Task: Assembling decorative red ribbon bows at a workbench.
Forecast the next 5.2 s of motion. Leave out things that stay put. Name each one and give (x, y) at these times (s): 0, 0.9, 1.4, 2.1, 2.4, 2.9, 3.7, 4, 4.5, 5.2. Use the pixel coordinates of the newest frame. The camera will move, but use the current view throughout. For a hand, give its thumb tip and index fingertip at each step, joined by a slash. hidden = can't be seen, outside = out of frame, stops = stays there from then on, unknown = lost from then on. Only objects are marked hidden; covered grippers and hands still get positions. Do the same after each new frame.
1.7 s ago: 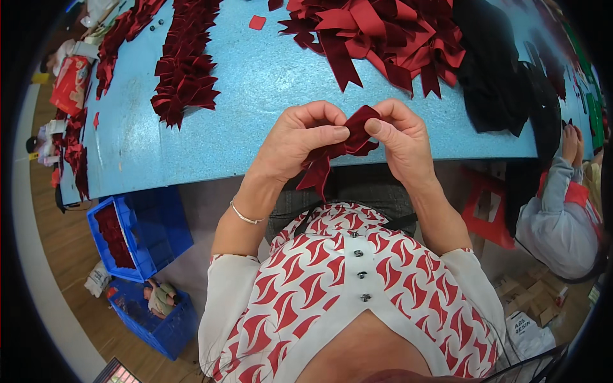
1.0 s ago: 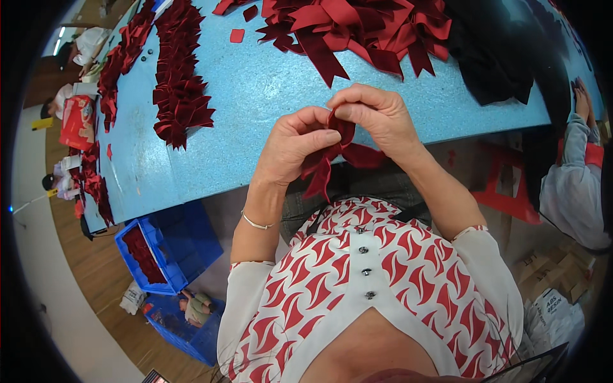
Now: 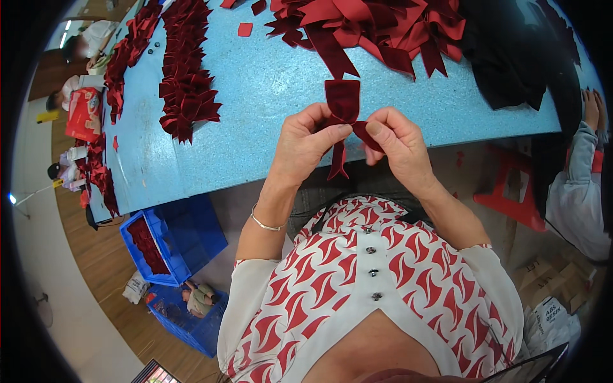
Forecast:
dark red velvet ribbon bow: (348, 121) (352, 123) (360, 120) (344, 111) (347, 112) (345, 114) (349, 112) (362, 112) (353, 123) (396, 179)
left hand: (346, 130)/(343, 120) (358, 136)/(351, 123) (359, 136)/(353, 119) (339, 113)/(337, 103) (342, 114)/(339, 105) (332, 108)/(333, 99) (349, 118)/(345, 111) (360, 126)/(354, 122) (348, 112)/(349, 114) (386, 168)/(385, 166)
right hand: (370, 130)/(367, 128) (372, 133)/(370, 136) (371, 125)/(368, 127) (371, 139)/(375, 133) (367, 129)/(370, 125) (373, 124)/(363, 133) (381, 122)/(376, 119) (374, 116)/(364, 114) (380, 116)/(379, 100) (406, 169)/(402, 159)

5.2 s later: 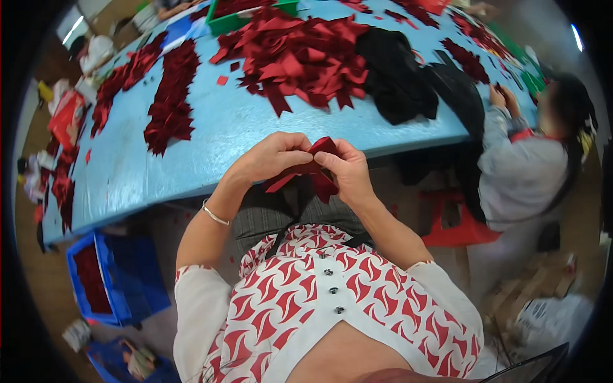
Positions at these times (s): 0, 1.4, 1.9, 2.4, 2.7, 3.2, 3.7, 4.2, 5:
dark red velvet ribbon bow: (316, 165) (294, 161) (292, 153) (291, 153) (291, 152) (290, 154) (288, 155) (292, 155) (308, 153)
left hand: (307, 155)/(307, 157) (293, 150)/(297, 153) (287, 143)/(292, 147) (286, 144)/(291, 148) (284, 143)/(290, 147) (283, 148)/(287, 151) (280, 144)/(284, 147) (284, 146)/(289, 147) (297, 151)/(299, 146)
right hand: (321, 153)/(319, 149) (320, 158)/(316, 152) (300, 148)/(299, 146) (298, 144)/(296, 144) (299, 147)/(296, 145) (303, 151)/(299, 147) (298, 157)/(299, 159) (299, 162)/(304, 163) (307, 159)/(303, 151)

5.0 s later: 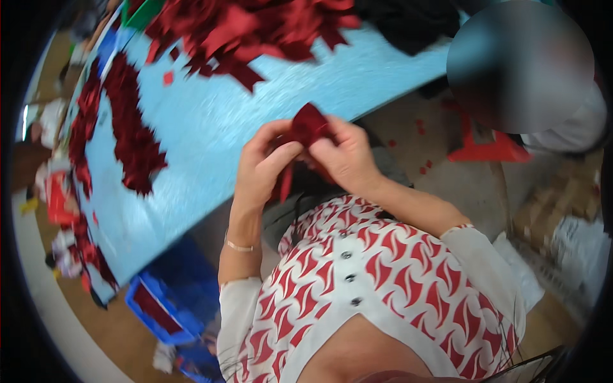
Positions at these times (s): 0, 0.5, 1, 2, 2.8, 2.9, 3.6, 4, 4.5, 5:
dark red velvet ribbon bow: (306, 137) (308, 145) (303, 147) (309, 147) (303, 147) (304, 143) (295, 141) (289, 143) (296, 138) (289, 146)
left hand: (290, 141)/(291, 132) (297, 147)/(300, 143) (293, 141)/(298, 146) (301, 152)/(303, 152) (299, 157)/(298, 154) (299, 155)/(297, 149) (244, 142)/(233, 122) (278, 148)/(274, 143) (284, 146)/(284, 141) (265, 138)/(270, 135)
right hand: (308, 146)/(298, 137) (315, 152)/(301, 139) (316, 151)/(303, 142) (322, 124)/(316, 125) (331, 95)/(321, 92) (319, 108)/(310, 104) (297, 138)/(295, 130) (292, 147)/(293, 137) (298, 145)/(299, 132) (297, 154)/(297, 139)

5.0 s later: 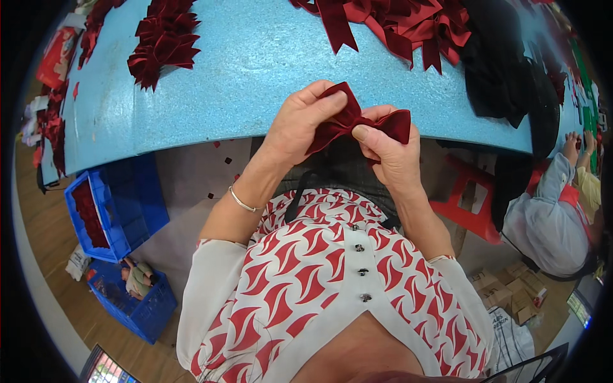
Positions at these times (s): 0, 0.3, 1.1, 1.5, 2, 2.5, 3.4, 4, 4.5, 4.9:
dark red velvet ribbon bow: (355, 121) (360, 110) (341, 104) (351, 111) (349, 129) (356, 137) (347, 141) (345, 136) (349, 132) (339, 135)
left hand: (340, 97)/(345, 98) (346, 98)/(348, 100) (329, 81)/(332, 83) (294, 51)/(304, 52) (333, 107)/(339, 109) (327, 162)/(330, 143) (329, 153)/(333, 138) (328, 151)/(331, 136) (319, 156)/(320, 139) (323, 136)/(322, 122)
right hand: (358, 132)/(365, 119) (358, 125)/(365, 110) (340, 114)/(349, 109) (354, 117)/(358, 106) (357, 131)/(358, 126) (371, 132)/(367, 132) (358, 141)/(358, 142) (361, 130)/(356, 134) (364, 130)/(360, 130) (359, 132)/(349, 122)

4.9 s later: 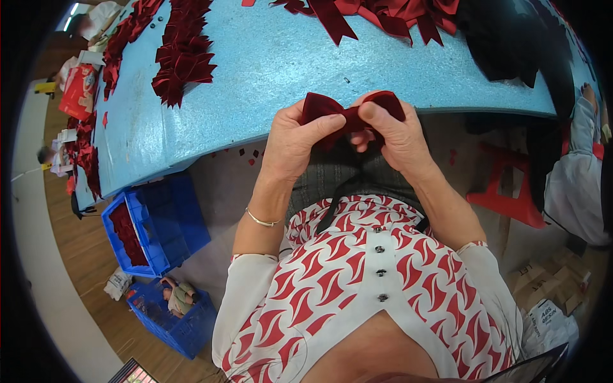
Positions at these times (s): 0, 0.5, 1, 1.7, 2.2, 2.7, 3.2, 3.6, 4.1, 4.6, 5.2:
dark red velvet ribbon bow: (351, 118) (337, 108) (333, 102) (353, 102) (348, 106) (342, 108) (347, 106) (347, 120) (361, 152) (358, 165) (356, 165)
left hand: (336, 120)/(334, 109) (322, 102)/(326, 100) (316, 98)/(320, 94) (340, 105)/(340, 92) (332, 112)/(332, 96) (327, 108)/(327, 99) (328, 104)/(329, 97) (334, 119)/(336, 111) (349, 147)/(350, 139) (349, 159)/(351, 154) (346, 159)/(349, 152)
right hand: (367, 109)/(360, 105) (374, 123)/(365, 113) (372, 137)/(366, 136) (372, 109)/(366, 118) (362, 112)/(357, 112) (369, 116)/(375, 112) (366, 114)/(365, 115) (365, 131)/(360, 126) (374, 167)/(367, 159) (395, 166)/(390, 157) (389, 157)/(382, 153)

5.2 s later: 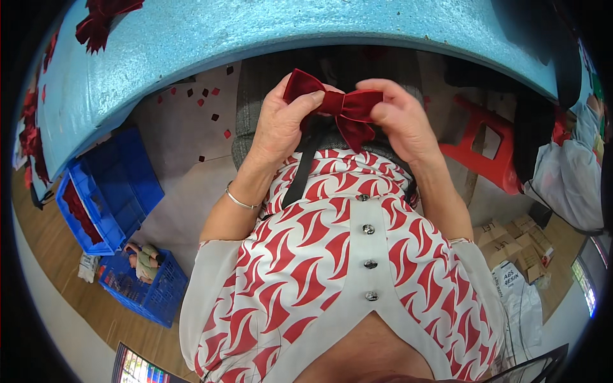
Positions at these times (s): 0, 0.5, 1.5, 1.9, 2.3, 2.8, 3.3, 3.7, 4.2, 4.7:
dark red velvet ribbon bow: (332, 102) (338, 101) (348, 87) (346, 74) (343, 73) (337, 77) (336, 74) (337, 77) (337, 78) (333, 81)
left hand: (319, 93)/(324, 85) (323, 90)/(325, 85) (331, 85)/(331, 76) (333, 87)/(329, 81) (327, 89)/(320, 83) (326, 88)/(325, 82) (328, 89)/(327, 79) (327, 91)/(332, 84) (329, 96)/(330, 86) (324, 98)/(325, 84)
right hand: (379, 96)/(369, 89) (369, 100)/(364, 89) (374, 79)/(367, 75) (357, 82)/(355, 75) (348, 79)/(345, 69) (345, 72)/(344, 66) (346, 66)/(346, 65) (347, 71)/(347, 68) (347, 70)/(346, 68) (341, 75)/(338, 72)

